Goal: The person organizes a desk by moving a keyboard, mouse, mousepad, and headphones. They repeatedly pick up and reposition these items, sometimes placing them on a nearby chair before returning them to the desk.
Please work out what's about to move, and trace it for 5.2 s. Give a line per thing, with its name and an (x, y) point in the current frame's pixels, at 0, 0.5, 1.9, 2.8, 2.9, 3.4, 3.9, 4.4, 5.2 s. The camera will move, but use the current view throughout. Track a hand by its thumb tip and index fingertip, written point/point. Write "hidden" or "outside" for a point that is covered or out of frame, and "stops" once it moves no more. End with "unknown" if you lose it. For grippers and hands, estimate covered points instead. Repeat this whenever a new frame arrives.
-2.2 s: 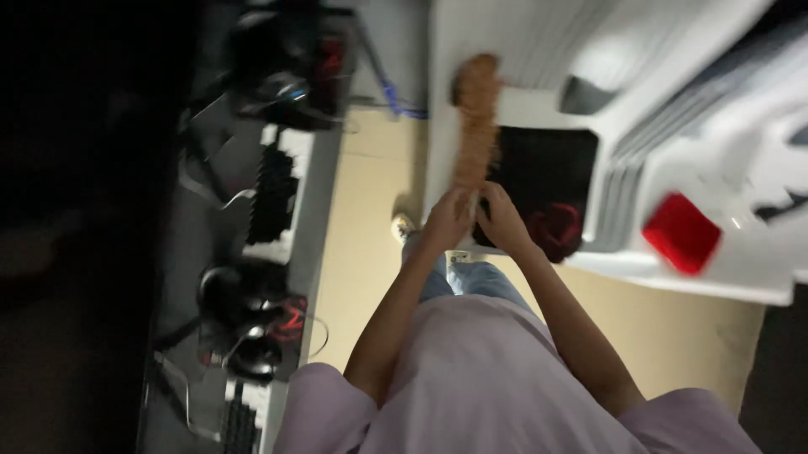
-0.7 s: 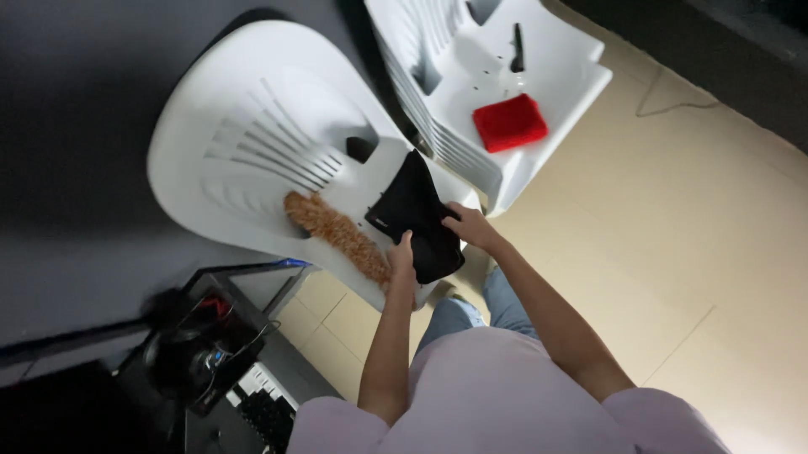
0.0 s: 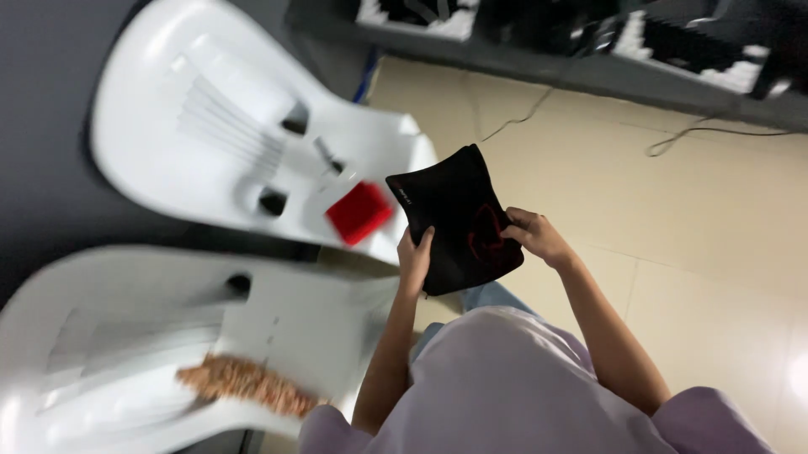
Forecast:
black mousepad with red logo: (457, 222) (612, 148) (697, 47) (662, 53) stops
stack of black mousepads with red logos: (457, 222) (609, 150) (692, 52) (665, 59) stops
left hand: (430, 229)/(427, 225) (589, 139)/(580, 132) (654, 62)/(646, 35) outside outside outside outside outside outside
right hand: (505, 232)/(509, 234) (652, 167)/(648, 175) (711, 59)/(747, 23) outside outside outside outside outside outside

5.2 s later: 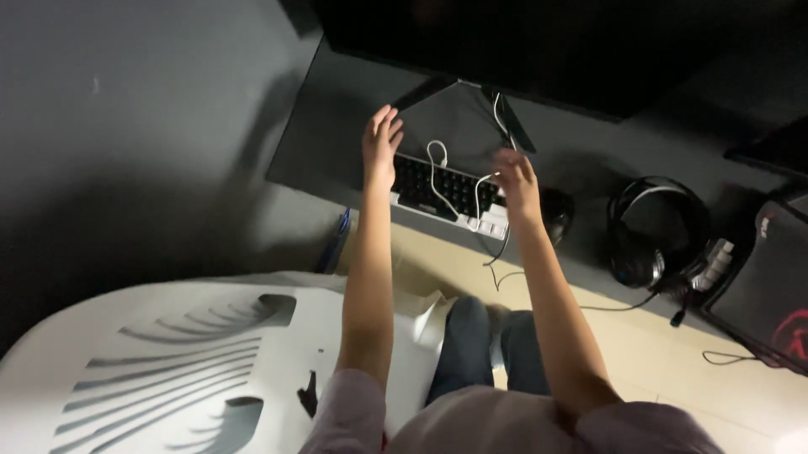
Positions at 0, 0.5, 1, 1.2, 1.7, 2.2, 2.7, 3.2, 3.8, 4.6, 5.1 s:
black mousepad with red logo: (770, 288) (770, 288) (770, 288) (770, 288) (770, 288) (770, 288) (770, 288) (733, 286) (738, 287) (673, 266) (618, 253)
black and white keyboard with white cable: (447, 194) (432, 192) (406, 180) (386, 170) (374, 164) (367, 174) stops
black wired mouse: (555, 216) (555, 216) (555, 216) (555, 216) (555, 216) (555, 216) (555, 216) (555, 216) (555, 216) (532, 219) (520, 220)
left hand: (385, 119)/(388, 107) (374, 193)/(353, 185) (354, 187)/(347, 175) (337, 178)/(334, 172) (336, 176)/(317, 167) (449, 231)/(454, 219) (651, 255)/(657, 253) (691, 289)/(674, 251) (676, 279)/(660, 260) (609, 242)/(603, 226) (526, 248)/(513, 208)
right hand: (514, 162)/(505, 154) (483, 226)/(494, 212) (461, 206)/(466, 201) (442, 196)/(447, 202) (432, 195)/(440, 185) (471, 236)/(481, 210) (683, 283)/(710, 256) (757, 340)/(776, 330) (757, 321)/(762, 324) (757, 272)/(758, 238) (617, 243)/(635, 206)

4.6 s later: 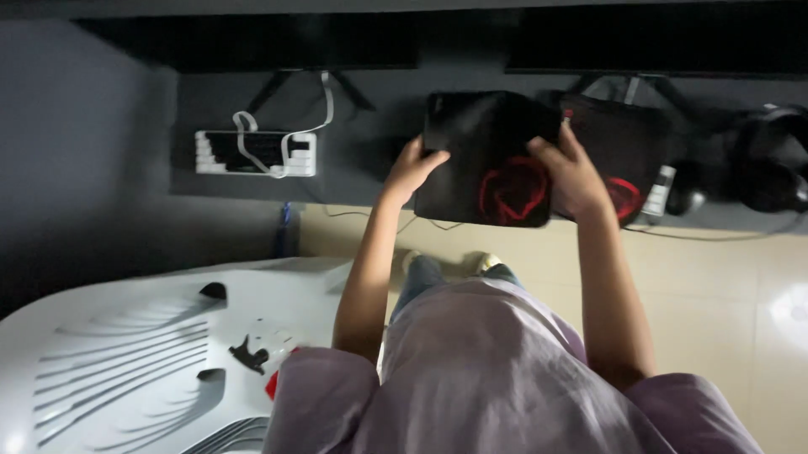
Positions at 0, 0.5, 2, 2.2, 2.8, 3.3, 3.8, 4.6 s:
black mousepad with red logo: (487, 158) (439, 159) (361, 136) (388, 158) (374, 152) (376, 153) (372, 154) (367, 147)
black wired mouse: (405, 158) (403, 159) (322, 147) (304, 150) (352, 163) (364, 163) (374, 167) (375, 163)
left hand: (446, 153)/(444, 141) (418, 182)/(395, 149) (334, 162)/(316, 153) (316, 165)/(307, 158) (360, 181)/(343, 165) (374, 183)/(351, 162) (385, 184)/(358, 165) (354, 207)/(353, 200)
right hand: (536, 142)/(542, 114) (439, 151)/(440, 115) (381, 137)/(387, 111) (413, 166)/(424, 143) (409, 160)/(409, 140) (404, 187)/(409, 150) (401, 187)/(412, 152) (384, 210)/(385, 200)

